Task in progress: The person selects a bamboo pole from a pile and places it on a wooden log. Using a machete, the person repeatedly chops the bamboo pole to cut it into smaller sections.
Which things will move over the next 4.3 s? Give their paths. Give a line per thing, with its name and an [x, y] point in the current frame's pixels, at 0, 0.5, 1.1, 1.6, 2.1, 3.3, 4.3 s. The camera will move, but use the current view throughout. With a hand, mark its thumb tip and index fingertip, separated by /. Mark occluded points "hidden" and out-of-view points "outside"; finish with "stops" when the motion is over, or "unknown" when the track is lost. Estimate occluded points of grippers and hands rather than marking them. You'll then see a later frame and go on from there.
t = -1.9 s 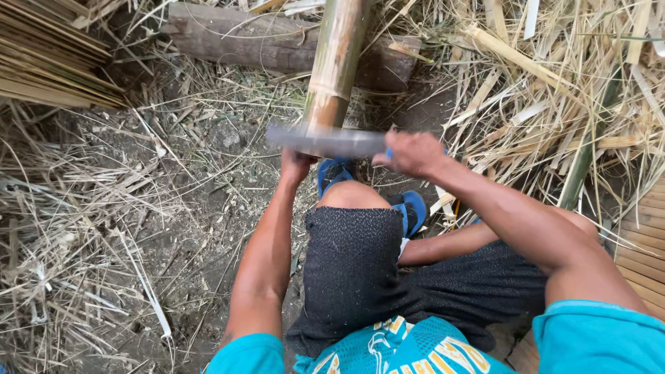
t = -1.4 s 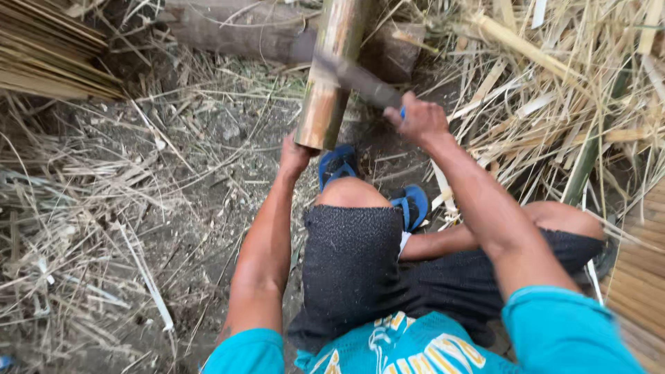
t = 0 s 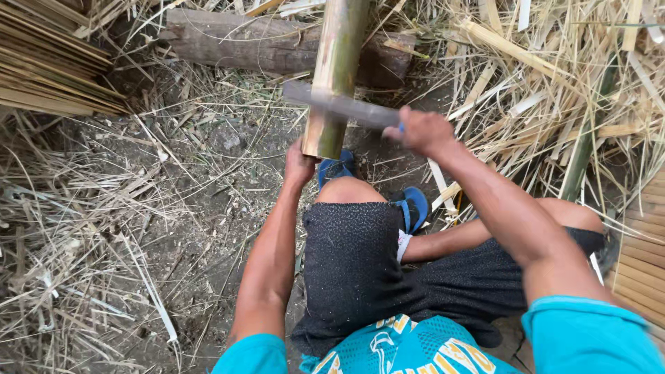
thick green bamboo pole: [338, 73] [338, 70] [334, 73] [332, 74] [332, 71] [327, 67] [323, 78]
machete with blue handle: [359, 111] [373, 80] [382, 52] [375, 70] [340, 155] [348, 102] [354, 74]
left hand: [317, 154]/[317, 144] [317, 146]/[317, 137] [315, 147]/[316, 140] [315, 141]/[317, 137] [311, 144]/[317, 139] [301, 153]/[303, 140] [302, 149]/[306, 142]
right hand: [380, 146]/[403, 130] [396, 106]/[420, 108] [396, 87]/[421, 90] [395, 97]/[418, 101] [370, 152]/[393, 137] [371, 132]/[392, 118] [374, 102]/[403, 101]

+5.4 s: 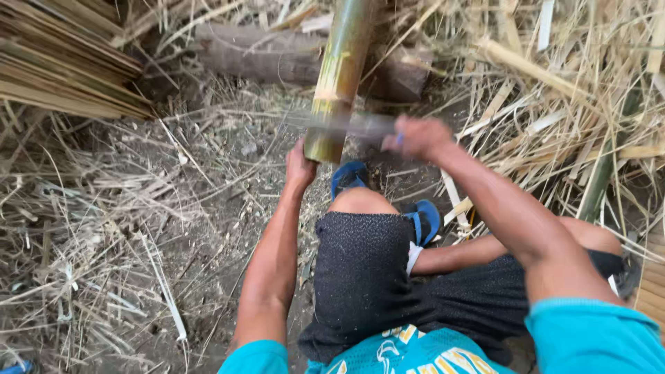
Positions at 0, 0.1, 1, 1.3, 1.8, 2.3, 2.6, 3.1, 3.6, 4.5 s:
machete with blue handle: [359, 126] [359, 112] [344, 159] [355, 141] [359, 107] [357, 97] [386, 64] [374, 96] [417, 100] [427, 114]
left hand: [315, 153]/[312, 140] [317, 154]/[313, 140] [317, 141]/[317, 135] [317, 142]/[317, 133] [313, 137]/[316, 133] [317, 141]/[320, 136] [318, 139]/[323, 136] [318, 139]/[325, 141] [321, 144]/[328, 146] [343, 106]/[326, 90]
right hand: [383, 142]/[408, 136] [385, 134]/[406, 124] [375, 151]/[400, 140] [386, 134]/[410, 126] [379, 135]/[402, 128] [381, 126]/[405, 123] [397, 98]/[413, 110] [393, 120]/[413, 118] [420, 120]/[414, 144] [422, 156]/[425, 157]

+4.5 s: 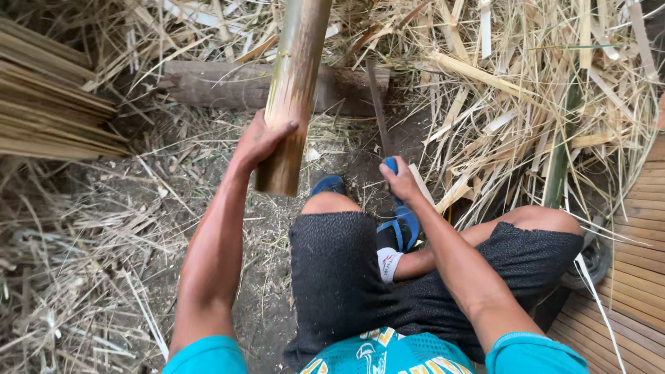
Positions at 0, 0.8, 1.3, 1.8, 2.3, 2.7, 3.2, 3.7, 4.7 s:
thick green bamboo pole: [293, 91] [257, 162] [258, 160] [259, 154] [261, 159] [261, 168] [263, 163] [265, 160] [261, 156]
machete with blue handle: [381, 127] [263, 197] [287, 108] outside [346, 23] [334, 64] [341, 56] [317, 73] [323, 62]
left hand: [294, 126]/[280, 113] [245, 285]/[213, 248] [251, 280]/[216, 243] [248, 287]/[215, 249] [249, 289]/[218, 251] [248, 294]/[221, 253] [260, 288]/[224, 254] [271, 280]/[228, 250] [260, 257]/[224, 224]
right hand: [381, 166]/[386, 167] [302, 200]/[314, 178] [327, 137]/[330, 131] [411, 13]/[417, 43] [343, 68]/[359, 76] [348, 93]/[366, 94] [360, 87]/[371, 92] [346, 98]/[369, 100] [348, 86]/[369, 88]

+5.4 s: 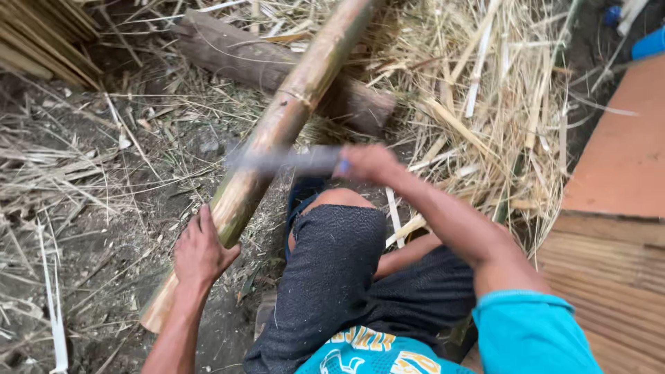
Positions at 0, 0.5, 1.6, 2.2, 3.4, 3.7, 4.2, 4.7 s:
thick green bamboo pole: [272, 140] [270, 141] [265, 142] [284, 124] [276, 145] [276, 146] [276, 134] [260, 140]
machete with blue handle: [306, 162] [345, 102] [324, 122] [378, 67] [302, 175] [343, 95] [326, 118] [337, 128]
left hand: [239, 251]/[200, 207] [241, 249]/[201, 207] [230, 236]/[206, 198] [244, 234]/[212, 197] [252, 244]/[213, 206] [252, 243]/[213, 206] [250, 234]/[211, 196] [219, 232]/[209, 208]
right hand: [342, 156]/[356, 152] [368, 129]/[379, 131] [352, 155]/[362, 152] [381, 109]/[382, 121] [345, 179]/[352, 167] [357, 128]/[371, 137] [358, 130]/[374, 132] [354, 161]/[368, 151]

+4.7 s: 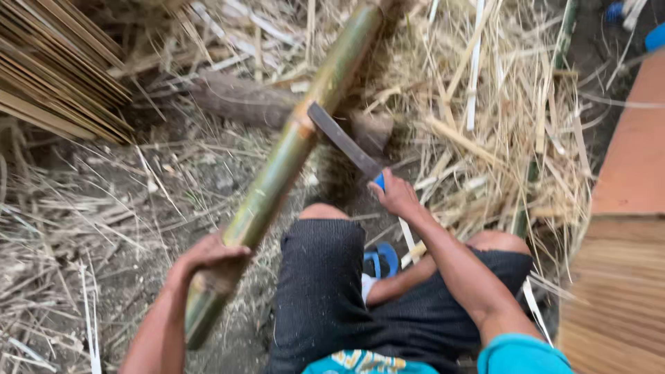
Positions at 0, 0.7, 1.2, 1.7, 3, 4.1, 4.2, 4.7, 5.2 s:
thick green bamboo pole: [283, 166] [268, 167] [279, 166] [274, 173] [281, 181] [288, 146] [278, 156] [271, 158] [271, 153]
machete with blue handle: [353, 152] [379, 96] [378, 93] [338, 125] [334, 132] [332, 153] [315, 159] [310, 174] [310, 154]
left hand: [245, 253]/[237, 231] [231, 249]/[214, 219] [243, 255]/[216, 226] [253, 257]/[218, 225] [263, 260]/[224, 228] [241, 240]/[217, 208] [241, 240]/[215, 207] [235, 241]/[213, 207] [226, 240]/[209, 212]
right hand: [371, 181]/[385, 172] [371, 134]/[380, 145] [380, 132]/[389, 143] [358, 149]/[370, 157] [352, 145]/[371, 143] [344, 182]/[360, 179] [335, 187]/[351, 183] [340, 186]/[355, 177] [337, 164]/[347, 163]

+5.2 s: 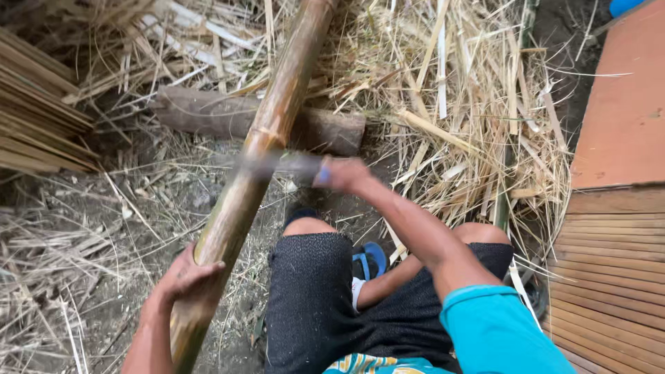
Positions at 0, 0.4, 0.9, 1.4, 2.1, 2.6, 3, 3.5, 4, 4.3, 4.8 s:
thick green bamboo pole: [253, 171] [254, 179] [246, 194] [243, 201] [253, 187] [243, 162] [272, 138] [263, 214] [241, 229] [219, 258] [218, 262]
machete with blue handle: [291, 166] [268, 222] [309, 145] [316, 131] [342, 110] [347, 168] [347, 166] [352, 163] [353, 161] [336, 105] [309, 106]
left hand: [223, 269]/[202, 243] [235, 275]/[198, 244] [235, 272]/[204, 245] [244, 274]/[201, 245] [247, 263]/[208, 240] [292, 153]/[256, 110] [287, 163]/[253, 123] [229, 292]/[230, 260] [243, 314]/[207, 272] [222, 311]/[180, 284] [219, 314]/[180, 286]
right hand: [320, 171]/[330, 167] [305, 203]/[320, 191] [331, 166]/[346, 163] [331, 156]/[347, 159] [352, 144]/[356, 160] [357, 190]/[348, 207] [357, 190]/[347, 207] [362, 186]/[350, 201] [353, 190]/[360, 192] [332, 134]/[337, 128] [303, 129]/[310, 120]

